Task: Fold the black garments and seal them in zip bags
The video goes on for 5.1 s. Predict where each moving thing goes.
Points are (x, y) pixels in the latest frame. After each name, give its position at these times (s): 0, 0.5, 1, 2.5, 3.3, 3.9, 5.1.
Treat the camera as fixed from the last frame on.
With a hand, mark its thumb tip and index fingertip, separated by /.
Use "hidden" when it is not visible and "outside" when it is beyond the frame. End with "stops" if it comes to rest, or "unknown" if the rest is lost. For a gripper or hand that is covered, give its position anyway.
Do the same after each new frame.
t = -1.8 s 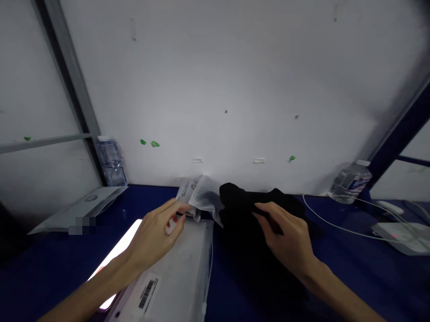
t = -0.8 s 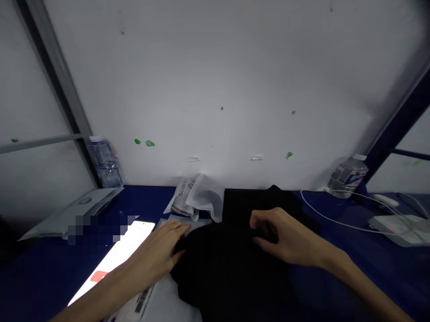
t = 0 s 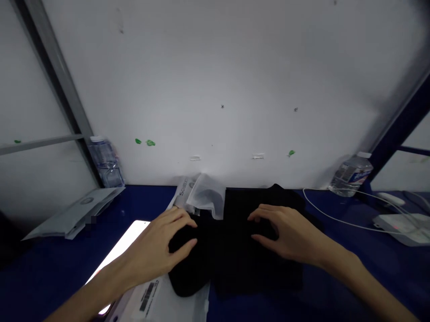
black garment: (228, 252) (226, 249) (224, 277) (221, 267) (222, 268) (225, 272) (223, 264)
left hand: (192, 238)/(198, 231) (189, 251)/(193, 250) (187, 233)/(189, 236) (186, 218)/(184, 223) (181, 216)/(180, 218) (191, 230)/(188, 224) (176, 203)/(181, 201)
right hand: (257, 236)/(250, 225) (266, 227)/(263, 227) (256, 241)/(260, 236) (264, 205)/(266, 207) (267, 201)/(267, 202) (268, 199)/(264, 202) (271, 195)/(266, 194)

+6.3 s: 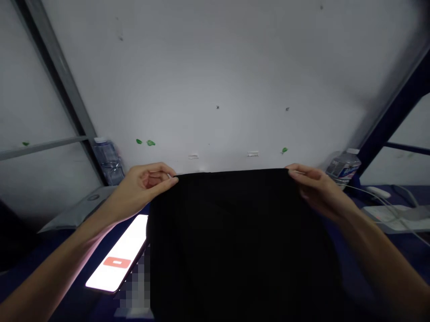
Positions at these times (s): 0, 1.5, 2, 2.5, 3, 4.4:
black garment: (239, 246) (241, 243) (239, 246) (245, 235) (222, 221) (206, 247)
left hand: (180, 182)/(177, 183) (195, 227)/(203, 228) (211, 258)/(213, 250) (205, 218)/(210, 223) (181, 202)/(189, 197) (167, 215)/(163, 218)

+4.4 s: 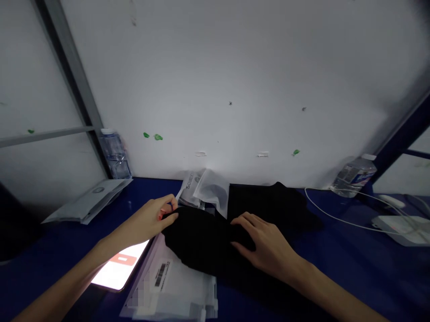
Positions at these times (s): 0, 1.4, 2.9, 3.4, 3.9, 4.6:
black garment: (218, 249) (231, 255) (224, 261) (234, 264) (237, 261) (228, 266)
left hand: (178, 213)/(173, 215) (172, 224)/(181, 197) (176, 267)/(195, 269) (194, 250)/(204, 239) (197, 264)/(207, 244) (192, 212)/(197, 221)
right hand: (238, 239)/(233, 226) (255, 221)/(251, 224) (235, 260)/(225, 255) (265, 249)/(271, 243) (269, 239)/(274, 239) (242, 252)/(232, 230)

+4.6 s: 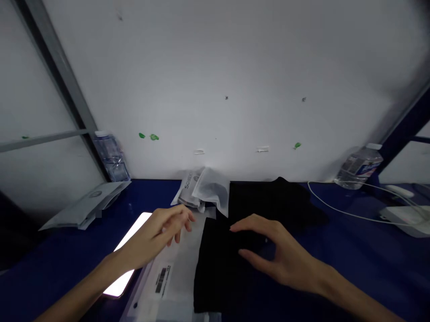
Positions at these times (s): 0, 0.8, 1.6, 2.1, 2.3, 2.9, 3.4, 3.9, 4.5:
black garment: (228, 267) (222, 261) (231, 261) (222, 266) (222, 263) (225, 238) (228, 237) (244, 217) (243, 215)
left hand: (188, 212)/(195, 221) (193, 239)/(188, 249) (223, 269)/(228, 244) (214, 294)/(221, 236) (213, 291)/(222, 239) (207, 246)/(218, 226) (214, 243)/(222, 223) (205, 231)/(205, 228) (199, 257)/(217, 259)
right hand: (242, 252)/(232, 229) (225, 263)/(224, 242) (241, 287)/(230, 240) (238, 292)/(226, 246) (237, 268)/(227, 246) (242, 244)/(242, 229) (250, 243)/(253, 234) (262, 223)/(256, 223) (263, 226)/(256, 229)

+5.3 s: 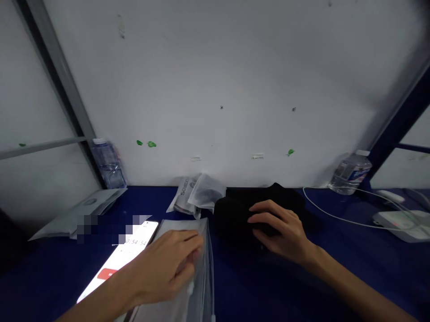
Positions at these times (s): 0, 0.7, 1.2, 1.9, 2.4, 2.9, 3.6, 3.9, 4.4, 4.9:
black garment: (242, 220) (245, 218) (229, 242) (230, 249) (233, 243) (239, 227) (229, 244) (224, 255) (216, 255) (223, 249)
frosted ROCKBROS zip bag: (173, 281) (182, 269) (177, 273) (166, 269) (161, 271) (175, 268) (184, 267) (183, 270) (184, 275) (192, 280)
left hand: (184, 262)/(189, 266) (184, 258)/(186, 268) (188, 250)/(191, 259) (174, 284)/(185, 281) (177, 284)/(184, 277) (176, 278)/(182, 272) (187, 251)/(195, 253) (193, 261)/(198, 264) (193, 255)/(199, 258) (197, 248)/(207, 254)
right hand: (257, 223)/(250, 222) (264, 216)/(262, 213) (247, 236)/(249, 231) (250, 250)/(241, 245) (249, 238)/(243, 233) (255, 223)/(253, 216) (245, 238)/(243, 230) (244, 249)/(237, 246) (232, 266)/(229, 280) (242, 247)/(232, 241)

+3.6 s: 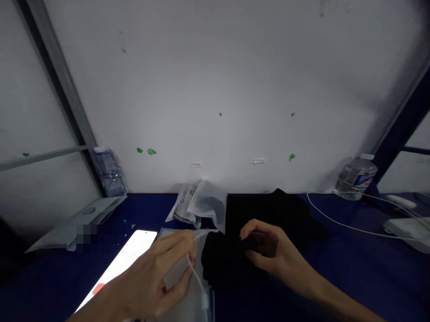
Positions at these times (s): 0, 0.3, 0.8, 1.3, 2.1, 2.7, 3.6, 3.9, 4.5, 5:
black garment: (228, 258) (224, 270) (215, 270) (222, 264) (216, 268) (222, 267) (217, 258) (219, 254) (213, 273) (219, 277)
frosted ROCKBROS zip bag: (178, 288) (178, 291) (180, 295) (188, 298) (192, 293) (207, 272) (214, 264) (212, 262) (210, 269) (213, 272)
left hand: (184, 266)/(192, 269) (190, 277)/(195, 281) (190, 270)/(196, 275) (195, 262)/(205, 270) (193, 256)/(200, 270) (178, 251)/(203, 251) (190, 260)/(189, 266) (195, 256)/(195, 244) (190, 255)/(189, 226) (189, 243)/(189, 239)
right hand: (246, 251)/(244, 242) (245, 264)/(237, 260) (232, 282)/(228, 300) (242, 261)/(232, 255) (234, 270)/(222, 261) (247, 242)/(244, 240) (242, 247)/(236, 246) (241, 293)/(235, 244) (244, 252)/(244, 252) (251, 249)/(247, 254)

